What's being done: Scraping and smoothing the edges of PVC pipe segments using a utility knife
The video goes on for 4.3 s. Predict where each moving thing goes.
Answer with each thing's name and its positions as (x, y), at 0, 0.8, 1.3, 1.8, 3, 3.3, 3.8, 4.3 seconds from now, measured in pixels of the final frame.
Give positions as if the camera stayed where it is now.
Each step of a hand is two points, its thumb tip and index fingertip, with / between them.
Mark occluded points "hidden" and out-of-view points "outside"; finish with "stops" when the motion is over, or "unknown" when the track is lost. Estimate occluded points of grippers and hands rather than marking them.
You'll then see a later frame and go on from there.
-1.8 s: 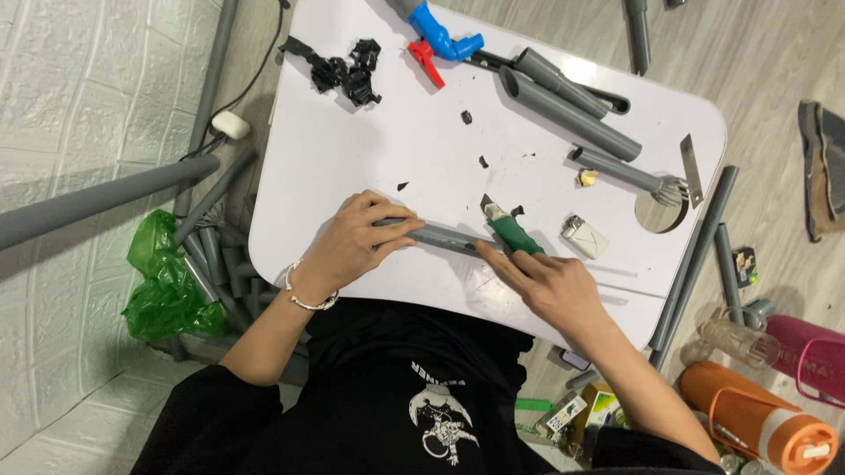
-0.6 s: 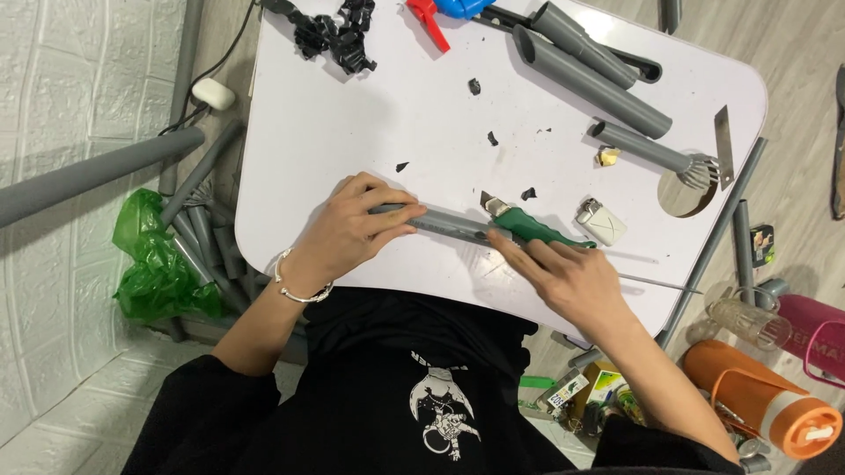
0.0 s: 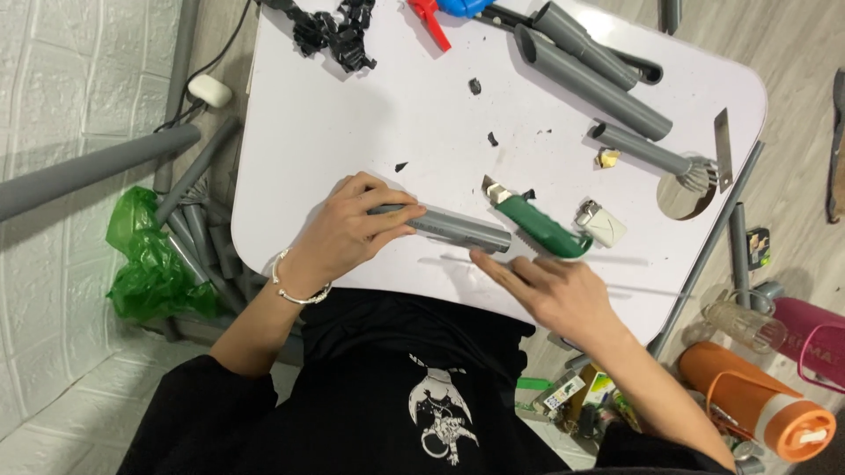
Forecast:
gray PVC pipe segment with slit: (430, 222) (494, 306) (475, 235) (490, 228) (514, 216) (509, 213) (501, 213) (476, 238)
long metal hacksaw blade: (581, 280) (632, 342) (539, 276) (517, 299) (527, 287) (525, 288) (534, 301) (565, 282)
left hand: (417, 226)/(424, 210) (460, 331)/(458, 297) (453, 264)/(450, 233) (460, 259)/(463, 233) (483, 272)/(485, 213) (491, 271)/(490, 205) (490, 264)/(488, 191) (436, 231)/(386, 136)
right hand: (515, 272)/(484, 259) (628, 341)/(654, 302) (543, 277)/(549, 232) (499, 288)/(491, 246) (527, 280)/(549, 234) (521, 281)/(543, 239) (533, 275)/(523, 241) (504, 281)/(513, 252)

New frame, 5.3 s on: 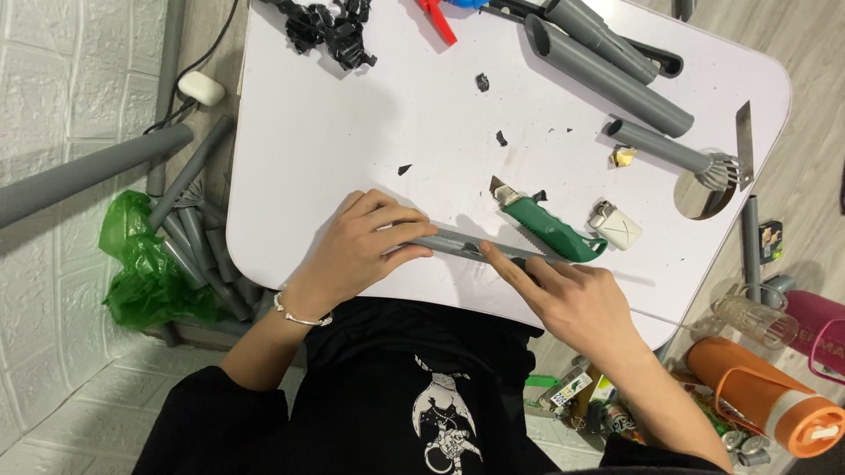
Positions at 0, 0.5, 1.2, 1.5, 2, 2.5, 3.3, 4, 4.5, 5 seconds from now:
long metal hacksaw blade: (581, 290) (582, 288) (602, 297) (599, 298) (605, 296) (604, 293) (606, 296) stops
right hand: (537, 266)/(491, 246) (537, 267)/(486, 244) (538, 265)/(540, 287) (531, 269)/(536, 287) (526, 266)/(538, 281) (515, 272)/(534, 282) stops

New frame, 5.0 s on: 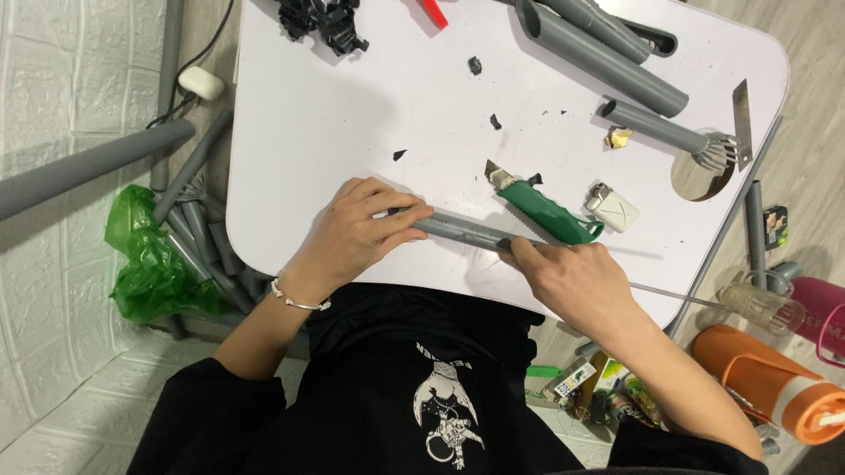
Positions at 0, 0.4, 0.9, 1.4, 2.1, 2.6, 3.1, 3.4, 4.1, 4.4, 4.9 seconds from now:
long metal hacksaw blade: (606, 277) (604, 277) (603, 276) (601, 277) (603, 278) (599, 286) (590, 285) (588, 282) (589, 282) (601, 286) (594, 283)
left hand: (427, 233)/(432, 210) (427, 233)/(432, 211) (427, 233)/(432, 209) (427, 233)/(432, 210) (428, 235)/(433, 212) (429, 234)/(433, 210) (440, 245)/(442, 215) (442, 246)/(446, 221) stops

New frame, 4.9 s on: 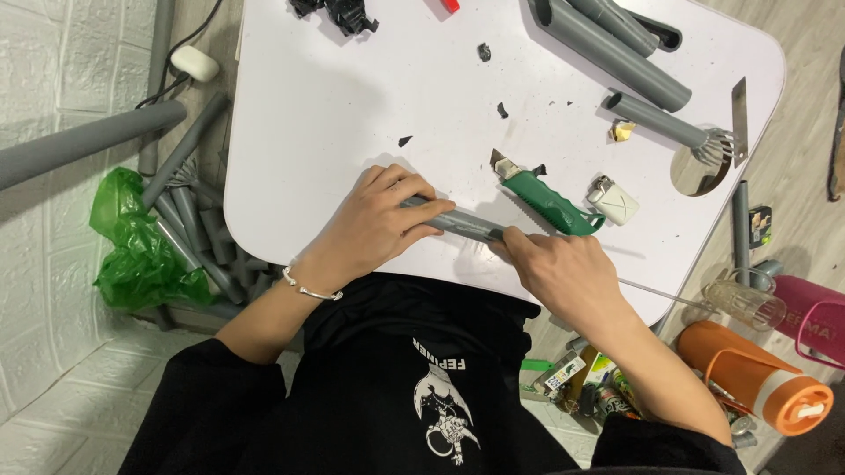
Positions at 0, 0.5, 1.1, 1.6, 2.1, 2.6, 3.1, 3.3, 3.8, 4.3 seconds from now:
gray PVC pipe segment with slit: (457, 223) (455, 223) (455, 223) (454, 223) (453, 222) (453, 224) (479, 219) (493, 201) (526, 203) (527, 155)
long metal hacksaw blade: (595, 273) (603, 276) (596, 274) (598, 273) (591, 268) (586, 267) (550, 294) (512, 296) (557, 267) (534, 304)
left hand: (445, 231)/(449, 208) (444, 233)/(448, 208) (442, 232)/(446, 208) (442, 231)/(446, 209) (442, 233)/(446, 208) (442, 235)/(447, 210) (437, 247)/(443, 212) (447, 239)/(455, 202) (475, 249)/(477, 207) (484, 254)/(503, 212)
right hand: (502, 246)/(527, 261) (508, 250)/(531, 263) (503, 253)/(525, 263) (504, 250)/(527, 263) (497, 246)/(522, 259) (496, 251)/(519, 263) (522, 274)/(517, 227) (482, 271)/(480, 238) (544, 253)/(549, 225) (534, 283)/(559, 239)

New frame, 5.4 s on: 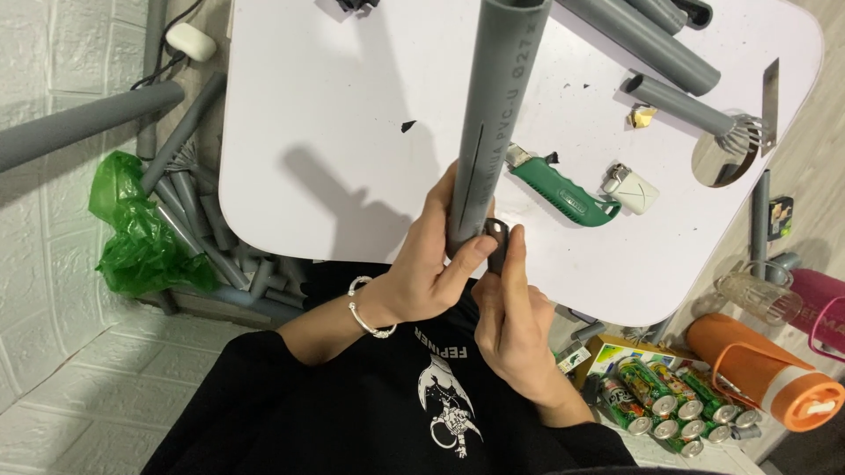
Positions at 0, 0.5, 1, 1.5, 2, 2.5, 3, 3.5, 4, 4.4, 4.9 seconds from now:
gray PVC pipe segment with slit: (488, 125) (518, 127) (516, 128) (513, 138) (520, 123) (526, 120) (518, 116) (511, 109) (513, 113) (530, 118) (537, 127)
long metal hacksaw blade: (498, 284) (531, 289) (511, 286) (506, 280) (506, 269) (508, 271) (507, 269) (503, 268) (505, 277) stops
left hand: (484, 236)/(465, 159) (495, 258)/(504, 172) (501, 241)/(490, 161) (499, 239)/(479, 165) (513, 228)/(483, 155) (518, 227)/(488, 155) (517, 227)/(487, 153) (516, 213)/(478, 128) (515, 229)/(482, 140) (522, 234)/(498, 145) (519, 232)/(494, 156)
right hand: (495, 285)/(521, 235) (534, 273)/(526, 229) (508, 273)/(529, 218) (503, 269)/(523, 221) (501, 255)/(525, 212) (506, 260)/(528, 216) (507, 262)/(528, 217) (500, 261)/(522, 215) (502, 266)/(522, 222) stops

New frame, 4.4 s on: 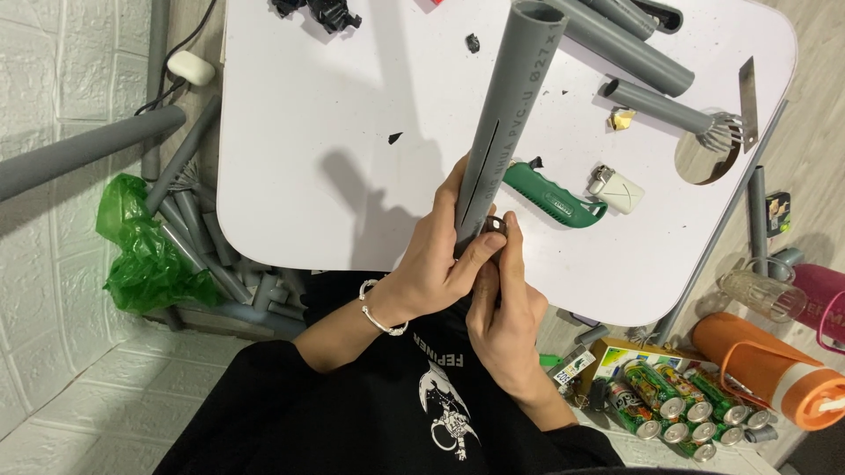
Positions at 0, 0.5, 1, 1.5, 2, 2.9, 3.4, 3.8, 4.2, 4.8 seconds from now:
gray PVC pipe segment with slit: (502, 125) (511, 133) (515, 132) (499, 117) (507, 127) (517, 146) (526, 163) (455, 123) (436, 120) (479, 134)
long metal hacksaw blade: (496, 280) (497, 279) (496, 269) (490, 268) (492, 262) (550, 286) (583, 240) (605, 189) (599, 184) (599, 184)
green utility knife: (544, 194) (544, 194) (544, 194) (544, 194) (544, 194) (544, 194) (544, 194) (544, 194) (536, 188) (524, 233)
left hand: (501, 236)/(474, 152) (499, 235)/(472, 163) (509, 226)/(478, 157) (503, 215)/(467, 138) (504, 219)/(470, 162) (500, 268)/(493, 168) (495, 247)/(497, 182) (428, 196)/(456, 166) (410, 180)/(437, 138) (466, 232)/(451, 142)
right hand: (492, 270)/(510, 227) (494, 270)/(509, 228) (493, 260)/(510, 217) (485, 258)/(499, 209) (486, 249)/(503, 201) (505, 270)/(510, 225) (554, 228)/(577, 192) (567, 162)/(570, 128) (530, 202)/(544, 172) (513, 238)/(530, 204)

